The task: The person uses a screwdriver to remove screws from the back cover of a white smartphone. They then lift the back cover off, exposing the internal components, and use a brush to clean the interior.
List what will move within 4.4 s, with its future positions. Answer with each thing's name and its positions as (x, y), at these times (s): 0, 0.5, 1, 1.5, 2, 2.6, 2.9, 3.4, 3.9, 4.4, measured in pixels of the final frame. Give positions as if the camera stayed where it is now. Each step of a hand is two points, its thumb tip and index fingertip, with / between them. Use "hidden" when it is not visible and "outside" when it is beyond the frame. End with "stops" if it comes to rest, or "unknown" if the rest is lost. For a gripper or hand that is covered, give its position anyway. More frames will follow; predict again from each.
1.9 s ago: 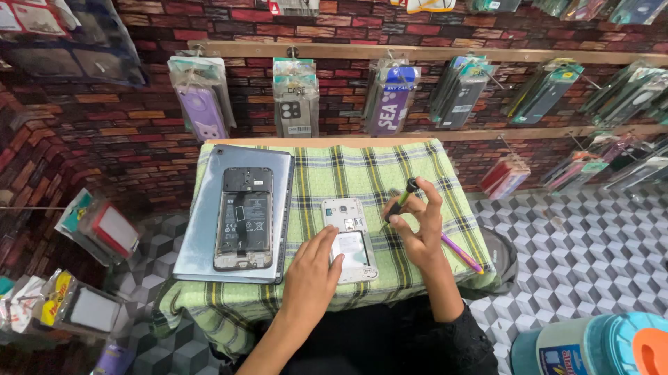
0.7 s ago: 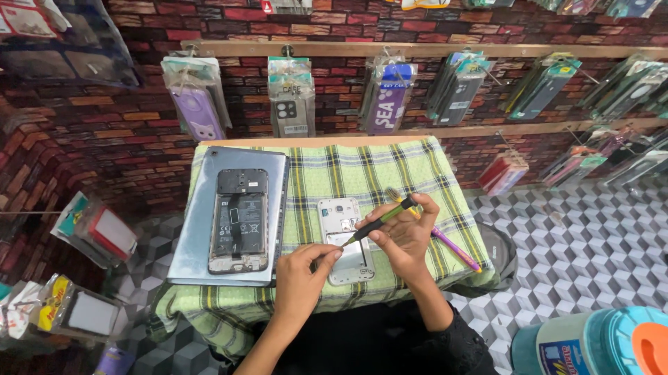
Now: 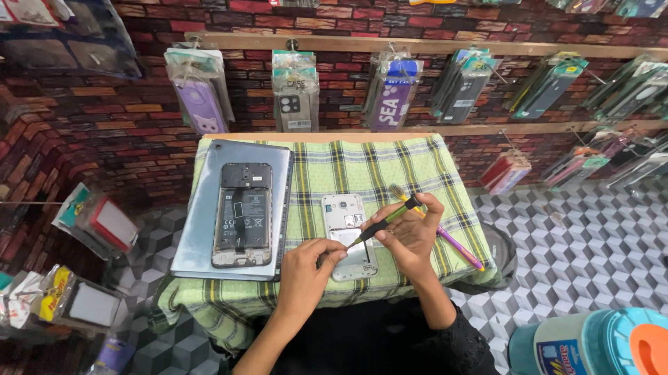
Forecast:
black and green screwdriver: (385, 221) (378, 199) (353, 204) (354, 205) (373, 204) (358, 216) (349, 222) (376, 207) stops
left hand: (345, 254)/(341, 250) (333, 232)/(328, 211) (319, 242)/(313, 206) (323, 241)/(315, 206) (341, 246)/(344, 237) (314, 236)/(321, 222) (314, 236)/(319, 220) (333, 244)/(337, 224) (337, 242)/(341, 231) (337, 242)/(333, 218)
right hand: (377, 231)/(412, 195) (372, 208)/(403, 174) (348, 214)/(367, 182) (350, 216)/(372, 184) (367, 214)/(399, 174) (353, 226)/(378, 189) (344, 234)/(362, 200) (369, 217)/(407, 182) stops

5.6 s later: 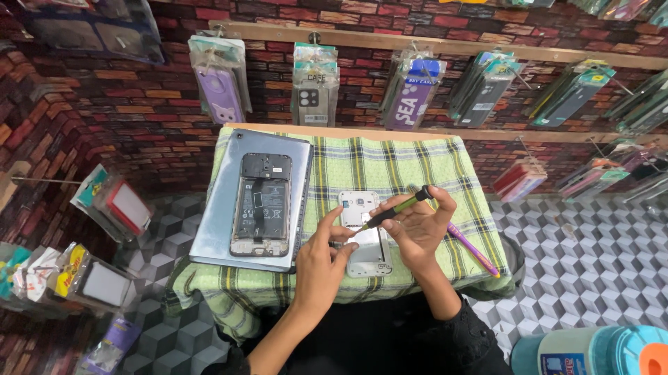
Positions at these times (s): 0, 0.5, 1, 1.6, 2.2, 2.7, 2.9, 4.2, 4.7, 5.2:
black and green screwdriver: (392, 211) (395, 213) (394, 214) (376, 202) (369, 198) (368, 195) (369, 192) (360, 199) (355, 189) (358, 183)
white smartphone: (364, 233) (364, 233) (364, 233) (364, 233) (364, 233) (364, 233) (364, 233) (366, 236) (359, 223) (359, 221)
left hand: (354, 245)/(340, 208) (349, 243)/(340, 210) (353, 247)/(338, 206) (357, 249)/(331, 201) (359, 253)/(330, 203) (359, 248)/(330, 197) (358, 250)/(330, 201) (376, 275)/(330, 205) (372, 268)/(326, 203) (372, 266)/(330, 212)
right hand: (384, 220)/(425, 189) (385, 221)/(427, 189) (382, 223)/(423, 193) (371, 209)/(401, 180) (362, 202)/(388, 173) (372, 194)/(388, 166) (358, 201)/(383, 168) (363, 214)/(375, 180) (355, 195)/(367, 164) (346, 192)/(374, 155)

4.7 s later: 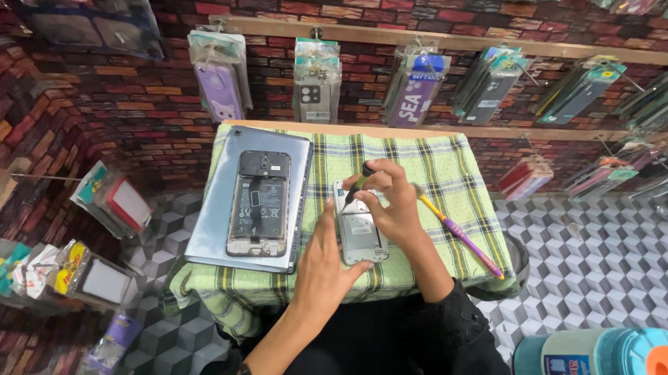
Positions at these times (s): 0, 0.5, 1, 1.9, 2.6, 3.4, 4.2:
black and green screwdriver: (356, 187) (359, 181) (361, 180) (362, 183) (362, 185) (396, 210) (400, 244)
left hand: (373, 267)/(327, 201) (373, 265)/(331, 210) (372, 264)/(337, 211) (374, 263)/(343, 213) (368, 264)/(341, 222) (366, 270)/(335, 224) (363, 274)/(336, 227)
right hand: (356, 193)/(369, 162) (348, 190)/(376, 153) (363, 192)/(379, 158) (364, 186)/(382, 156) (355, 195)/(384, 158) (384, 223)/(419, 184) (390, 252)/(422, 223)

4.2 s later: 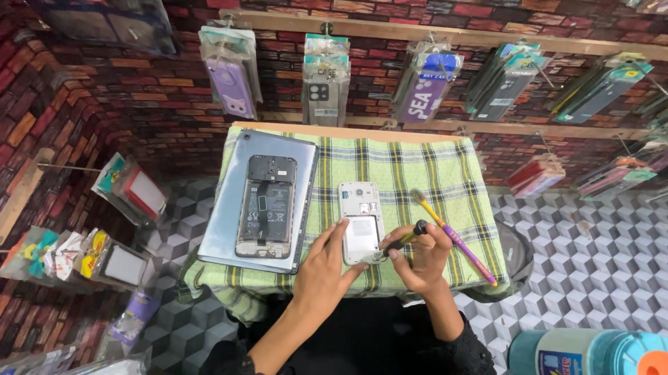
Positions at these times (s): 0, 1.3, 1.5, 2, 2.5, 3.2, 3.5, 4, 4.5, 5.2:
right hand: (392, 248)/(424, 223) (390, 251)/(420, 235) (390, 251)/(420, 237) (390, 250)/(422, 235) (399, 246)/(422, 219) (399, 239)/(419, 216) (384, 247)/(403, 214) (401, 237)/(426, 212) (412, 244)/(431, 219) (418, 243)/(434, 226)

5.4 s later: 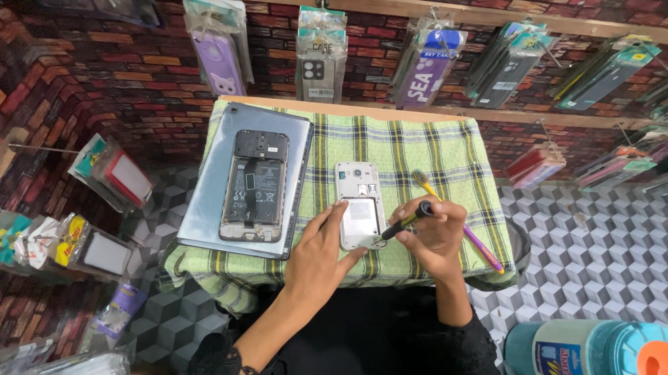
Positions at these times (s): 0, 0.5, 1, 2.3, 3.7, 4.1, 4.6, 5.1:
black and green screwdriver: (401, 225) (409, 223) (407, 226) (420, 193) (435, 191) (415, 206) (406, 218) (435, 202)
left hand: (366, 253)/(340, 205) (366, 253)/(340, 206) (367, 253)/(342, 205) (351, 257)/(357, 250) (358, 242)/(360, 237) (357, 248)/(358, 240) (359, 254)/(358, 241) (363, 250)/(361, 239)
right hand: (397, 234)/(430, 204) (419, 231)/(438, 208) (399, 233)/(436, 202) (410, 194)/(453, 174) (428, 191)/(479, 175) (406, 210)/(445, 178) (396, 224)/(431, 191) (426, 203)/(476, 181)

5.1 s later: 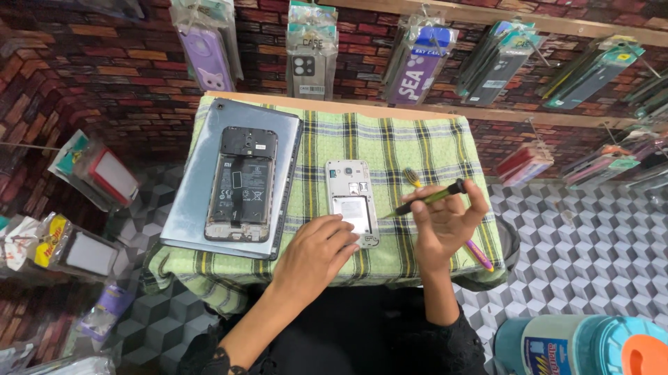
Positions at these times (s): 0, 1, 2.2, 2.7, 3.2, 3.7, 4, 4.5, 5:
black and green screwdriver: (426, 200) (448, 174) (397, 197) (393, 200) (400, 204) (403, 208) (411, 213) stops
right hand: (418, 201)/(467, 179) (395, 198)/(432, 157) (382, 217)/(442, 164) (382, 220)/(429, 167) (392, 225)/(421, 178) (391, 220)/(426, 181) (393, 219)/(436, 192) (399, 214)/(434, 189) (398, 214)/(435, 188)

